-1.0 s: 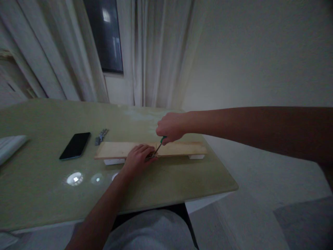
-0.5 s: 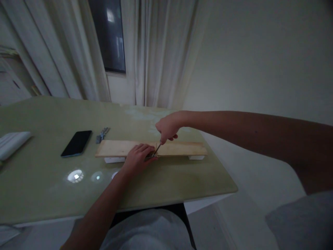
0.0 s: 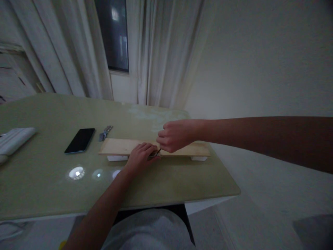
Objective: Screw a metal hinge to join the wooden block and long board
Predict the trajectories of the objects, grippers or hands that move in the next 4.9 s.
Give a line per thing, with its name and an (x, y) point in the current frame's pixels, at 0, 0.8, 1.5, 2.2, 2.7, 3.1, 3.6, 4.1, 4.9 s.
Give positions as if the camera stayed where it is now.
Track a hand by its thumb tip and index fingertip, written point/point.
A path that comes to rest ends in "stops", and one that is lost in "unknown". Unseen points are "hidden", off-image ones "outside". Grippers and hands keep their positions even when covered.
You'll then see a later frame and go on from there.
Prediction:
green-handled screwdriver: (160, 149) (160, 145) (165, 140) (163, 144) (163, 140) (164, 142) (163, 143) (161, 141) (163, 146)
right hand: (163, 144)/(167, 146) (161, 140)/(166, 140) (168, 143)/(169, 137) (166, 147)/(173, 141) (160, 140)/(169, 134) (163, 141)/(164, 134) (165, 146)/(171, 138) (163, 143)/(162, 137) (167, 147)/(168, 141)

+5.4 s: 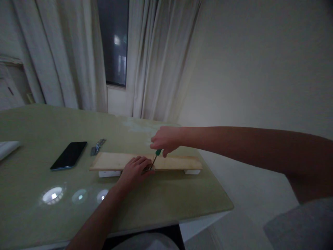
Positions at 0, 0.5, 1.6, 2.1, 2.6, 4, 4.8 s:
green-handled screwdriver: (158, 153) (156, 153) (155, 158) (155, 153) (158, 153) (157, 152) (165, 145)
left hand: (152, 169)/(152, 163) (152, 169)/(151, 163) (152, 169)/(151, 163) (152, 169)/(151, 163) (152, 169)/(151, 164) (153, 169)/(153, 163) (144, 163)/(144, 153)
right hand: (162, 153)/(157, 149) (161, 151)/(155, 151) (159, 157)/(159, 149) (161, 153)/(156, 151) (162, 158)/(163, 150) (159, 158)/(158, 149) (162, 147)/(164, 153)

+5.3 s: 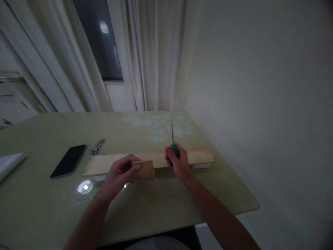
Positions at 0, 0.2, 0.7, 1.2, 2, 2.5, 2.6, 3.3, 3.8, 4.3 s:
green-handled screwdriver: (174, 145) (175, 150) (171, 162) (169, 165) (169, 173) (159, 166) (158, 165) (151, 163) (152, 160) (152, 160)
small wooden block: (144, 170) (138, 164) (139, 167) (139, 171) (136, 173) (141, 169) (144, 174) (144, 185) (149, 183) (149, 183)
metal hinge: (147, 180) (149, 173) (150, 166) (155, 170) (154, 175) (152, 169) (149, 167) (148, 172) stops
left hand: (140, 165)/(139, 165) (135, 165)/(129, 163) (139, 168)/(131, 168) (138, 173)/(129, 171) (143, 172)/(134, 171) (141, 171)/(139, 168) (143, 171)/(139, 172) (145, 169)/(141, 167) (145, 167)/(148, 167) unknown
right hand: (165, 147)/(168, 155) (168, 156)/(167, 159) (152, 171)/(157, 167) (152, 173)/(155, 169) (155, 176)/(155, 169) (155, 173)/(153, 167) (152, 171)/(153, 168) (151, 170)/(155, 171) (151, 166)/(155, 164) (153, 165)/(155, 164)

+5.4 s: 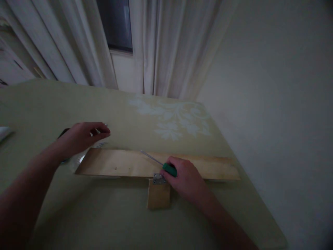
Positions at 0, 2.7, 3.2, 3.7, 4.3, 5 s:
green-handled screwdriver: (164, 166) (165, 178) (164, 180) (164, 181) (164, 180) (163, 174)
right hand: (163, 172)/(168, 172) (166, 181)/(165, 183) (162, 184)/(159, 180) (162, 186)/(156, 178) (163, 185)/(156, 178) (161, 179)/(160, 177)

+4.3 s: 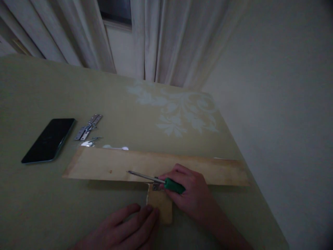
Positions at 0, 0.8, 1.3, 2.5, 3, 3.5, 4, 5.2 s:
green-handled screwdriver: (165, 183) (165, 175) (163, 166) (161, 166) (162, 163) (162, 163) (161, 162) (173, 167)
metal hinge: (157, 185) (157, 181) (157, 183) (158, 181) (157, 180) (159, 179) (159, 181) (164, 184)
small metal screw: hidden hidden hidden (108, 127) (156, 174) (157, 170) hidden (158, 167)
left hand: (151, 239)/(158, 226) (96, 133)/(94, 135) (101, 132)/(99, 131) (101, 134)/(99, 127) (153, 173)/(156, 174) (153, 166)/(155, 167) (155, 170)/(157, 171) (156, 168)/(157, 166)
right hand: (164, 187)/(158, 180) (163, 181)/(162, 178) (159, 175)/(161, 172) (158, 174)/(162, 171) (159, 173)/(163, 171) (159, 172)/(162, 169) (159, 172)/(163, 170) (158, 153)/(171, 149)

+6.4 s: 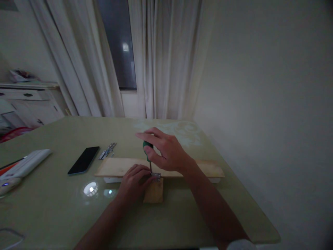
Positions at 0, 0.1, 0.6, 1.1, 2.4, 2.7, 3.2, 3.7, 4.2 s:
green-handled screwdriver: (149, 151) (147, 156) (151, 155) (154, 157) (151, 157) (152, 156) (149, 156) (151, 153) (147, 158)
right hand: (143, 148)/(135, 139) (143, 149)/(131, 141) (144, 146)/(142, 142) (146, 145)/(148, 143) (147, 145)/(136, 132) (141, 148)/(138, 136) (140, 151)/(136, 138) (146, 147)/(139, 135) (143, 154)/(134, 147)

